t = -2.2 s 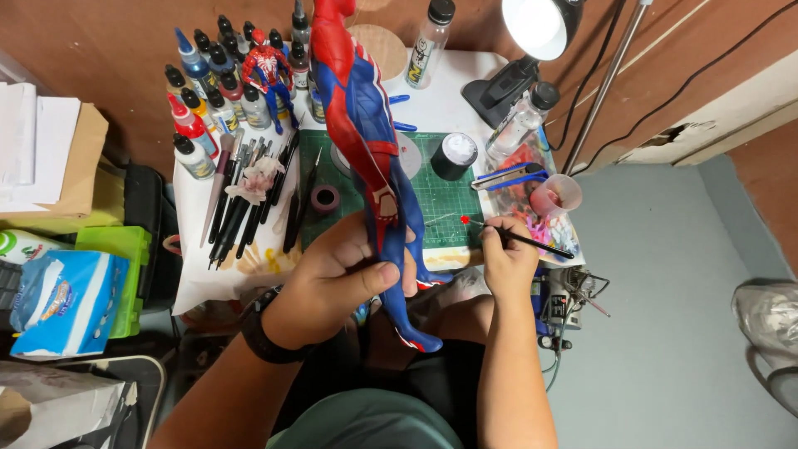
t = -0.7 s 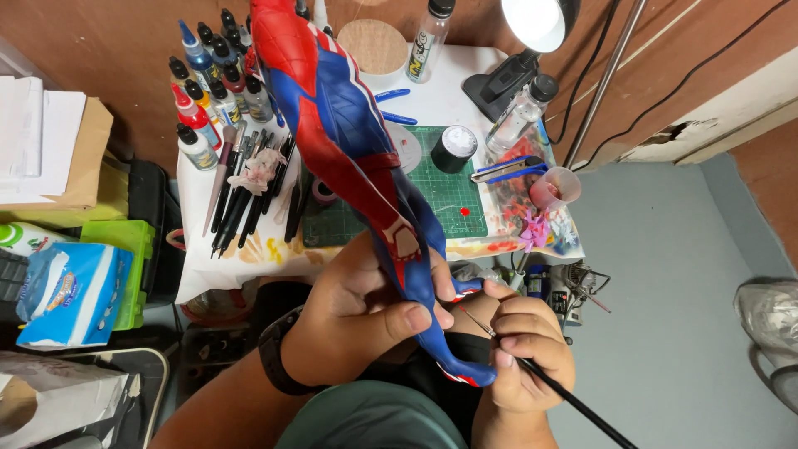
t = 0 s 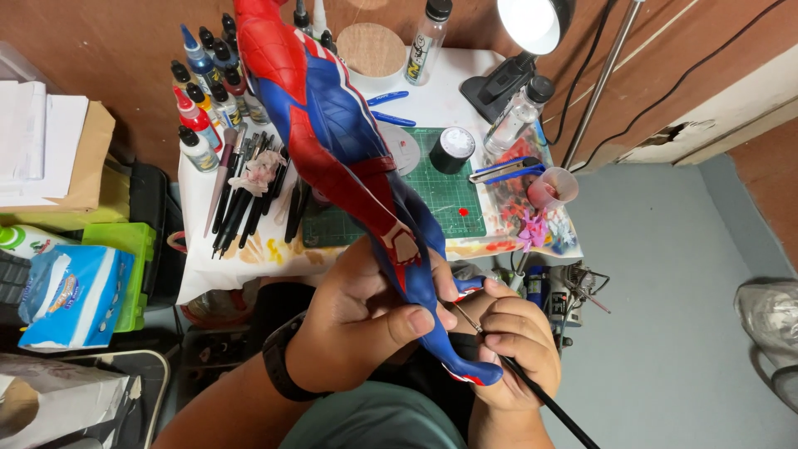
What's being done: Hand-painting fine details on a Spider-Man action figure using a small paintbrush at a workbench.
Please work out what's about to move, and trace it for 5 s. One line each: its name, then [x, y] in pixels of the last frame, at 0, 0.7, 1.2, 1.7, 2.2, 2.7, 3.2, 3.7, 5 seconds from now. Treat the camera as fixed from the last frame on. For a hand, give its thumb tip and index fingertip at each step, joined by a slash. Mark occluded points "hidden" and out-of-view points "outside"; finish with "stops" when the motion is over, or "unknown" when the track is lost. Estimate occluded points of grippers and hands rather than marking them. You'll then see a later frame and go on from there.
large Spider-Man figure: [358, 181] [354, 193] [353, 196] [355, 195] stops
fine black paintbrush: [531, 384] [551, 391] [545, 392] stops
left hand: [429, 315]/[443, 295] [422, 329]/[431, 301] [421, 340]/[436, 327] [423, 337]/[438, 317] stops
right hand: [483, 351]/[490, 349] [506, 353]/[508, 351] [505, 354]/[507, 354] [501, 352]/[504, 353] [501, 352]/[504, 352] [498, 351]/[502, 351] stops

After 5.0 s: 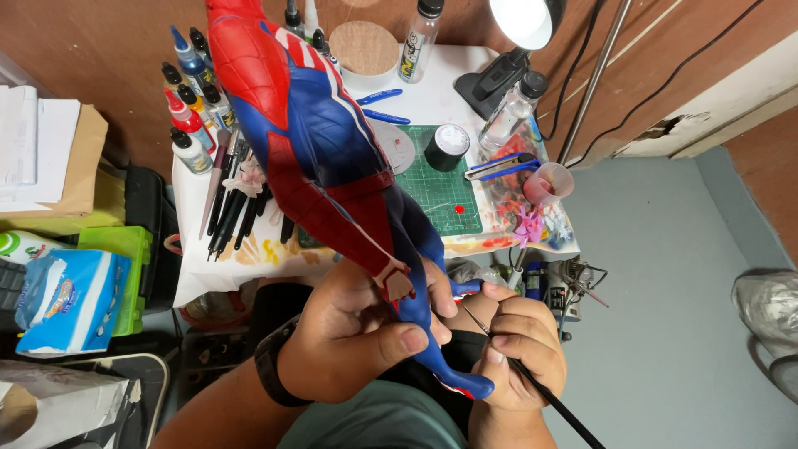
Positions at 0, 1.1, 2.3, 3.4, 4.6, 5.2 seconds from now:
fine black paintbrush: [539, 387] [523, 386] stops
right hand: [491, 345]/[502, 351] [477, 339]/[482, 346] stops

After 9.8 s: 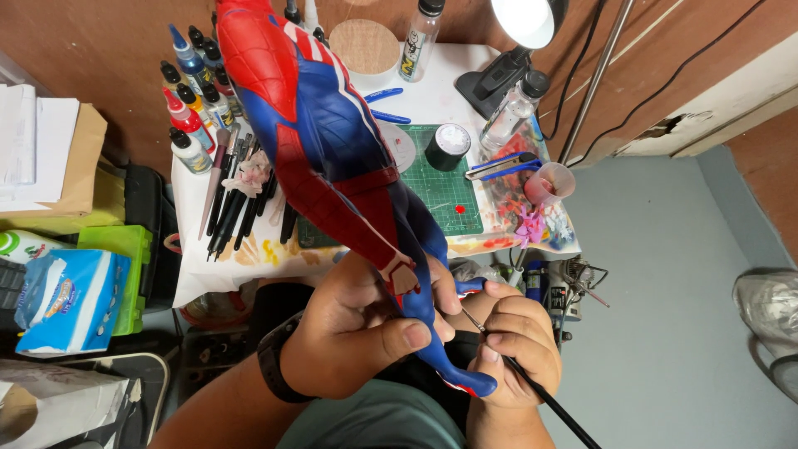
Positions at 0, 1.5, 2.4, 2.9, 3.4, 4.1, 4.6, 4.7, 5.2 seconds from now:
large Spider-Man figure: [358, 193] [361, 193] [352, 189] [345, 149] [354, 148] [380, 164] [384, 169] stops
fine black paintbrush: [532, 383] [536, 384] [576, 383] [518, 239] [543, 264] [536, 349] [531, 352] stops
left hand: [420, 332]/[432, 316] [423, 330]/[425, 310] [418, 324]/[425, 300] [381, 256]/[386, 221] [384, 247]/[393, 227] [407, 272]/[420, 249] [416, 281]/[431, 262] stops
right hand: [487, 341]/[493, 349] [489, 340]/[497, 352] [525, 349]/[531, 345] [483, 226]/[482, 220] [499, 248]/[501, 249] [484, 321]/[487, 319] [478, 321]/[480, 320] stops

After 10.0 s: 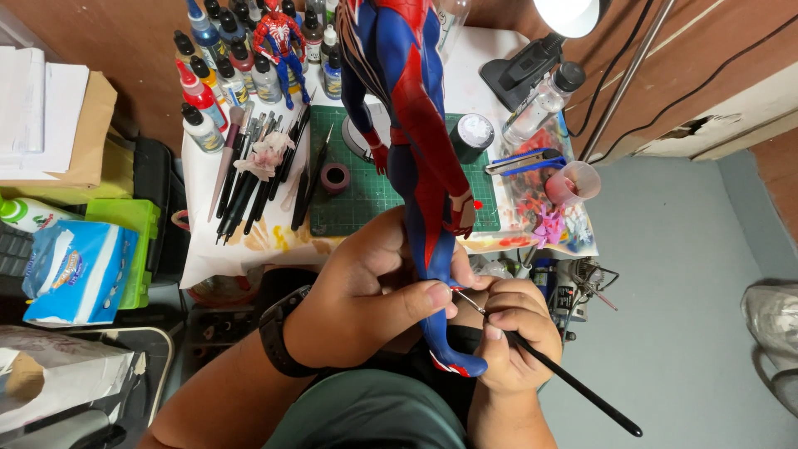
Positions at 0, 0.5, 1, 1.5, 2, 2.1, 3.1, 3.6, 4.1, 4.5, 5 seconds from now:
large Spider-Man figure: [420, 163] [422, 163] [420, 163] [418, 163] [416, 163] [416, 163] [417, 163] [418, 163] [405, 156] [392, 146] [391, 145]
fine black paintbrush: [549, 363] [550, 363] [547, 367] [549, 367] [545, 367] [545, 367] [551, 368] [552, 368] [566, 276] [539, 238] [573, 295]
left hand: [446, 290]/[460, 270] [449, 291]/[462, 269] [447, 290]/[460, 270] [445, 289]/[458, 269] [443, 289]/[456, 269] [443, 288]/[455, 268] [444, 290]/[456, 268] [443, 291]/[457, 267] [434, 280]/[441, 247] [426, 262]/[433, 242] [421, 259]/[428, 237]
right hand: [493, 325]/[494, 323] [492, 326]/[494, 325] [488, 327]/[491, 326] [492, 326]/[492, 326] [488, 328]/[487, 327] [489, 326]/[487, 327] [495, 328]/[495, 326] [496, 327]/[497, 327] [525, 250]/[521, 255] [500, 220]/[501, 216] [526, 269]/[527, 271]

